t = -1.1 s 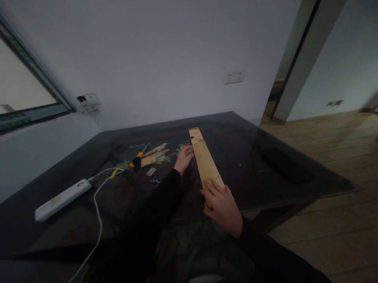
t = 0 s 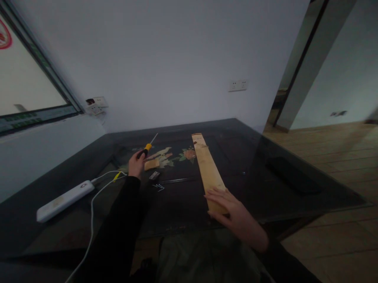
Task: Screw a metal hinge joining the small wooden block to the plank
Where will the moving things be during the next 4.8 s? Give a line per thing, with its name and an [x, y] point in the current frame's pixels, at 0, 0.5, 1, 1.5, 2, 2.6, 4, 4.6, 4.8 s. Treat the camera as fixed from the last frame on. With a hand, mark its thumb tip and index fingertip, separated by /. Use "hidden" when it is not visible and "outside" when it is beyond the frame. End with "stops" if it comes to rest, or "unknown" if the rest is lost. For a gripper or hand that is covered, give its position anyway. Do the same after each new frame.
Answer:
long wooden plank: [209, 172] [209, 172] [213, 175] [215, 176] [217, 185] [216, 185] [212, 182] stops
yellow and black screwdriver: [146, 150] [204, 158] [232, 159] [231, 163] [230, 164] [229, 165] stops
small wooden block: [152, 164] [152, 164] [152, 164] [152, 164] [152, 164] [152, 164] [184, 157] [189, 159] [186, 160]
left hand: [145, 154]/[144, 150] [204, 165]/[202, 156] [216, 170]/[218, 168] [223, 172]/[222, 172] [226, 179]/[224, 179] [224, 179]/[225, 174] [184, 160]/[182, 153] [188, 162]/[188, 152] [174, 162]/[175, 156]
right hand: [209, 210]/[203, 196] [206, 151]/[203, 151] [225, 156]/[227, 155] [226, 160]/[228, 157] [225, 161]/[226, 159] [221, 161]/[226, 159] [209, 167]/[207, 168] [208, 169]/[206, 170] [207, 171]/[204, 169]

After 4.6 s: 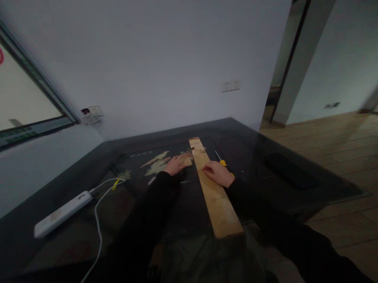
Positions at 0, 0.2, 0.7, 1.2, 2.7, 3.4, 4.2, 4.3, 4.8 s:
metal hinge: [152, 180] [152, 180] [152, 180] [151, 181] [190, 178] [190, 182] stops
bunch of silver screws: [158, 192] [158, 192] [156, 194] [154, 195] hidden [192, 197] stops
left hand: [185, 165]/[184, 155] [170, 166]/[171, 160] [152, 179]/[152, 175] [151, 182]/[153, 176] [188, 187]/[195, 179] [195, 200]/[194, 197] [188, 197]/[185, 195] [189, 201]/[184, 197] [187, 200]/[185, 199]
right hand: [205, 171]/[203, 172] [204, 174]/[201, 171] [162, 203]/[152, 195] [154, 198]/[155, 199] [185, 201]/[184, 202] [195, 172]/[195, 174] [202, 167]/[202, 168] stops

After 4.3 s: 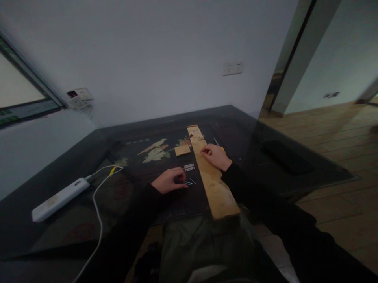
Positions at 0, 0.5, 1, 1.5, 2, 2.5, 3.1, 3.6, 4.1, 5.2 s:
left hand: [188, 186]/[183, 182] [187, 184]/[184, 184] [187, 184]/[184, 184] [185, 178]/[185, 180] [185, 176]/[185, 176] [186, 169]/[186, 170] [187, 171]/[187, 171] [188, 171]/[187, 173] [185, 166]/[184, 167] [191, 166]/[188, 164]

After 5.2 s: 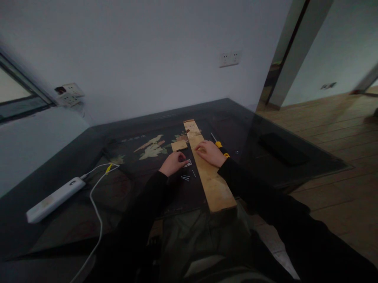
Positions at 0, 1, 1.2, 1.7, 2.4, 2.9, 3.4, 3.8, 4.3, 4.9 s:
metal hinge: [187, 164] [187, 165] [187, 164] [187, 165] [187, 159] [191, 151] [191, 150] [191, 152] [191, 149] [191, 152]
left hand: [188, 162]/[185, 160] [187, 167]/[182, 164] [187, 167]/[182, 165] [188, 167]/[182, 164] [187, 159]/[185, 160] [191, 152]/[189, 154] [192, 151]/[189, 153] [190, 150]/[188, 149] [192, 152]/[193, 152] [191, 151]/[190, 152]
right hand: [198, 151]/[196, 151] [197, 152]/[195, 152] [197, 152]/[195, 152] [197, 152]/[195, 152] [196, 151]/[195, 151] [192, 150]/[191, 151] [191, 150]/[195, 152] [190, 153]/[193, 153] [190, 151]/[194, 153] [189, 155]/[195, 157]

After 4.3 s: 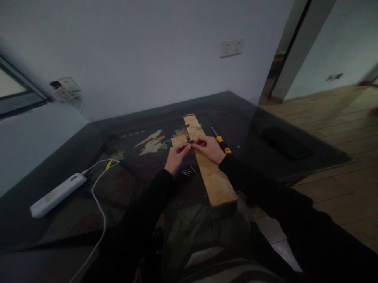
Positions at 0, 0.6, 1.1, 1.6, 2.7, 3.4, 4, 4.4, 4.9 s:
left hand: [192, 146]/[193, 146] [191, 146]/[190, 147] [190, 145]/[190, 146] [192, 148]/[191, 144] [189, 144]/[189, 138] [190, 147]/[191, 142] [190, 147]/[187, 146] stops

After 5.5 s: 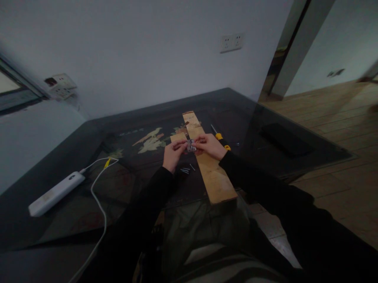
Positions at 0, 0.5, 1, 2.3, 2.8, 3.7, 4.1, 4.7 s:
left hand: [188, 144]/[187, 142] [192, 146]/[187, 144] [190, 144]/[186, 143] [196, 141]/[192, 143] stops
right hand: [190, 145]/[193, 144] [190, 145]/[192, 144] [193, 142]/[193, 142] [190, 146]/[194, 135] stops

